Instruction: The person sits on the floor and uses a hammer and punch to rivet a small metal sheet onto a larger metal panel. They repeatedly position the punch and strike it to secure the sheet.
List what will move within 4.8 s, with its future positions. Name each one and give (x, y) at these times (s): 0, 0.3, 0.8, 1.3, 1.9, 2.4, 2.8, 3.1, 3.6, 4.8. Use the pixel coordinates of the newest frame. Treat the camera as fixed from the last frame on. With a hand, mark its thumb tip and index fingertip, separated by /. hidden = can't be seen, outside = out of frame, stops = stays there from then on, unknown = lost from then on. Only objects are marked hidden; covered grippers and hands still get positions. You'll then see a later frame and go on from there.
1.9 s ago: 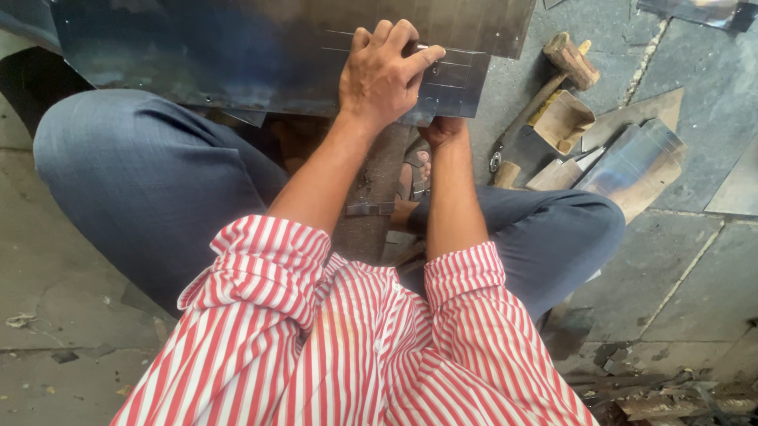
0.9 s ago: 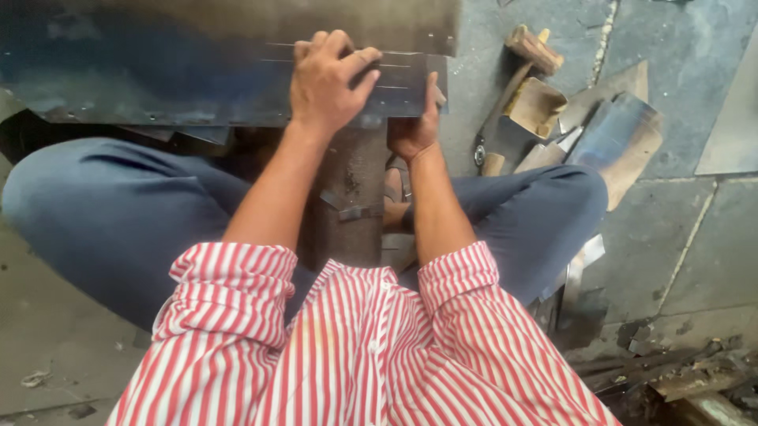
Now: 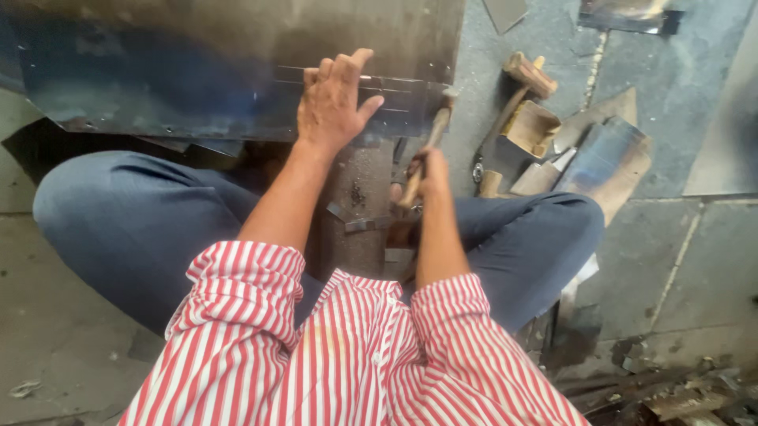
large sheet metal panel: (243, 65) (246, 68) (238, 86) stops
steel hammer with wooden handle: (431, 144) (471, 121) (428, 113) (428, 113) (428, 113) (428, 113) (428, 113) (428, 113) (437, 154) (436, 106)
small folded metal strip: (367, 224) (367, 224) (367, 224) (360, 221) (345, 228) (395, 155) (396, 130) (379, 95) stops
left hand: (382, 103)/(370, 54) (383, 105)/(369, 72) (364, 121)/(381, 117) (369, 186)/(370, 176) (360, 166)/(363, 157) (377, 175)/(377, 160) (386, 137)/(383, 126) (376, 111)/(374, 107) stops
right hand: (422, 149)/(422, 153) (448, 154)/(462, 146) (385, 221)/(389, 202) (369, 237)/(370, 226) (352, 248)/(340, 241) (396, 168)/(396, 164) (409, 133)/(412, 128) (417, 153)/(444, 136) (423, 187)/(427, 183) (386, 153)/(386, 144)

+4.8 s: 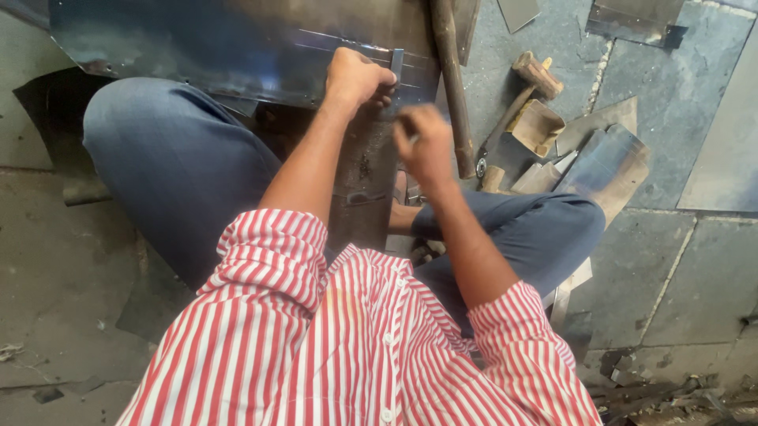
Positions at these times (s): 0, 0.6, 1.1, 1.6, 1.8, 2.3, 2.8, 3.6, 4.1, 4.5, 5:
steel hammer with wooden handle: (452, 77) (452, 77) (467, 83) (438, 40) (436, 49) (436, 49) (431, 114) (448, 100) (453, 139) (451, 140) (437, 130)
small steel nut-like punch: hidden (398, 52) (396, 51) (396, 51) (399, 50) (372, 148) (372, 148) (372, 148) (375, 111) (377, 77) (381, 29)
left hand: (392, 74)/(387, 78) (390, 72)/(386, 77) (389, 74)/(386, 78) (388, 68)/(387, 73) (389, 72)/(387, 78) (386, 72)/(387, 75) (387, 68)/(386, 73) (390, 75)/(389, 78) (385, 131)/(380, 119) (374, 144)/(378, 148) (386, 29)/(387, 20)
right hand: (398, 119)/(399, 109) (409, 61)/(424, 43) (439, 133)/(445, 133) (436, 81)/(456, 54) (399, 63)/(408, 48) (395, 133)/(410, 121) (421, 146)/(421, 155) (435, 157)/(446, 149) (433, 170)/(434, 175) (424, 173)/(428, 171) (416, 167)/(425, 171)

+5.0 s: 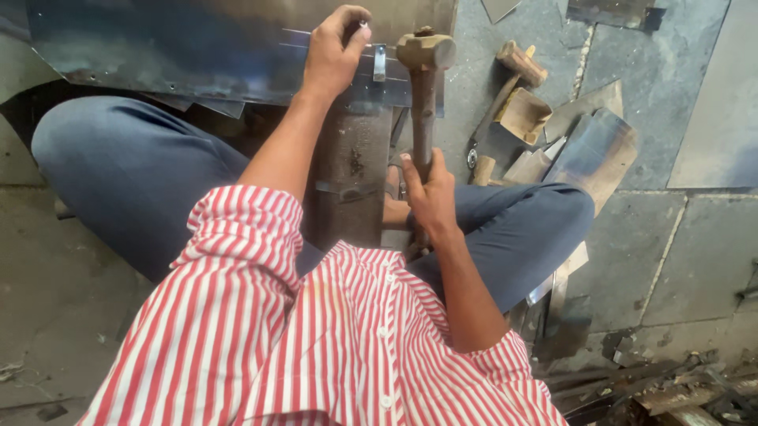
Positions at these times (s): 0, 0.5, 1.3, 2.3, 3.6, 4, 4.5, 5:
large sheet metal panel: (237, 50) (237, 50) (237, 50) (248, 21) outside outside outside (226, 10)
steel hammer with wooden handle: (423, 121) (438, 134) (439, 101) (452, 127) (434, 112) stops
small steel nut-like punch: (362, 25) (382, 59) (372, 55) hidden hidden hidden hidden hidden
left hand: (367, 24)/(367, 16) (378, 71)/(378, 57) (377, 66)/(379, 49) (324, 32)/(320, 25) (158, 87)/(187, 99) (143, 85)/(146, 94) (32, 110)/outside (175, 88)/(205, 88)
right hand: (405, 159)/(414, 163) (418, 164)/(423, 163) (430, 145)/(435, 147) (448, 123)/(457, 126) outside/(319, 4) outside (166, 118)/(169, 120) (435, 108)/(422, 117)

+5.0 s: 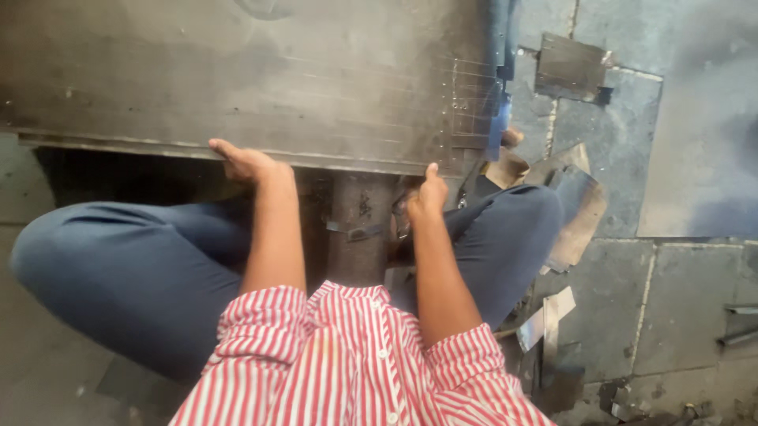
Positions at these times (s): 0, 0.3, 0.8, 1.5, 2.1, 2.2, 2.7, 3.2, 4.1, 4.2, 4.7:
large sheet metal panel: (261, 77) (231, 77) (216, 82) (244, 117) (242, 115) (246, 113) (267, 91) (286, 68) (301, 75) stops
left hand: (208, 137)/(230, 138) (136, 126)/(169, 136) (323, 152)/(310, 161) (324, 146)/(310, 146) (322, 140)/(310, 147) (311, 140)/(294, 149) (378, 103)/(377, 97) (398, 77)/(396, 71) (403, 78)/(407, 74) (405, 79)/(410, 75) (413, 82)/(415, 78)
right hand: (432, 159)/(421, 167) (388, 156)/(383, 176) (376, 145)/(374, 142) (374, 195)/(375, 186) (369, 195)/(370, 189) (368, 195)/(365, 191) (409, 161)/(407, 156) (419, 103)/(407, 100) (421, 96)/(411, 92) (418, 97)/(410, 91) (429, 90)/(415, 83)

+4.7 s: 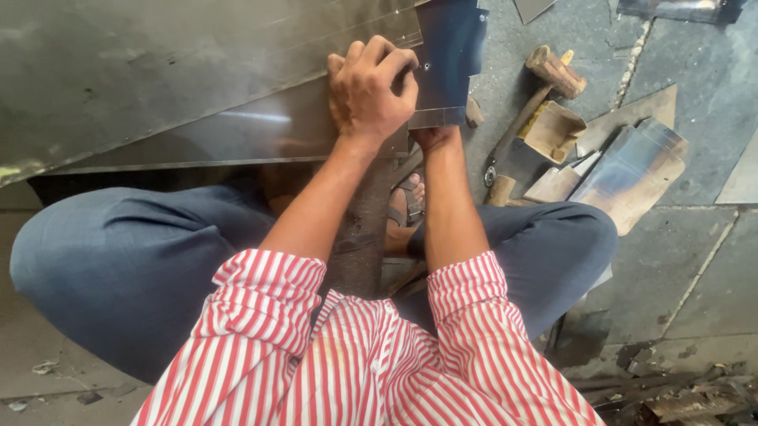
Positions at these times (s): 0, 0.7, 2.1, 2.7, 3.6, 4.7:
large sheet metal panel: (243, 77) (238, 81) (178, 72) (171, 109) stops
steel hammer with wooden handle: (474, 112) (474, 112) (441, 136) (432, 108) (409, 157) (407, 124)
small folded metal strip: (356, 243) (356, 243) (356, 243) (356, 243) hidden (369, 79)
left hand: (408, 71)/(410, 69) (406, 75)/(408, 72) (367, 114)/(351, 77) (365, 113)/(342, 75) (352, 223)/(362, 216) (343, 85)/(337, 80)
right hand: (439, 66)/(420, 54) (440, 63)/(418, 53) (403, 159)/(434, 155) (412, 167)/(441, 135) (360, 270)/(354, 260) (403, 171)/(422, 154)

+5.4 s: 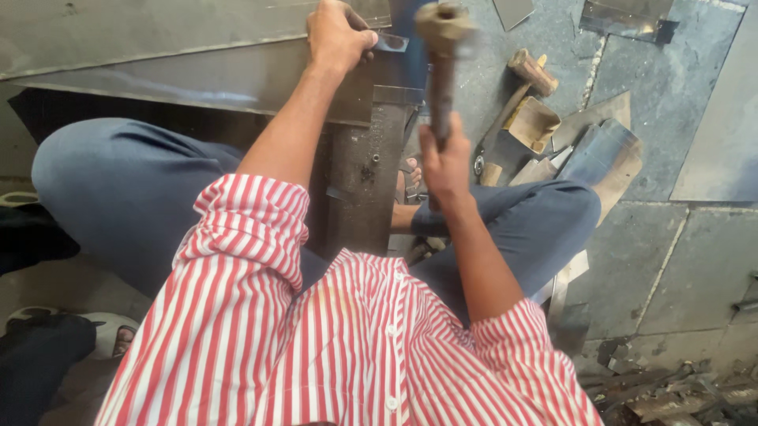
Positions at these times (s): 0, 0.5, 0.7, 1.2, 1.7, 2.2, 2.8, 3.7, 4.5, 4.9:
steel hammer with wooden handle: (442, 95) (406, 142) (398, 133) (398, 133) (395, 128) (436, 91) (425, 53) (488, 78) (429, 121) (431, 116)
small steel nut-like punch: (375, 156) (375, 156) (376, 163) (397, 48) (395, 46) (395, 46) (395, 46) (395, 46) (395, 46) hidden
left hand: (373, 35)/(366, 34) (373, 36)/(366, 34) (373, 37)/(365, 34) (373, 37)/(365, 33) (373, 35)/(365, 29) (373, 33)/(366, 28) (372, 37)/(363, 33) (373, 40)/(366, 34) (368, 38)/(356, 32) (383, 95)/(372, 71)
right hand: (424, 127)/(431, 126) (405, 161)/(410, 134) (379, 169)/(378, 154) (394, 54)/(402, 43) (399, 135)/(420, 120) (427, 121)/(433, 115) (411, 69)/(426, 37) (461, 130)/(462, 131) (422, 150)/(429, 151) (421, 149)/(428, 152)

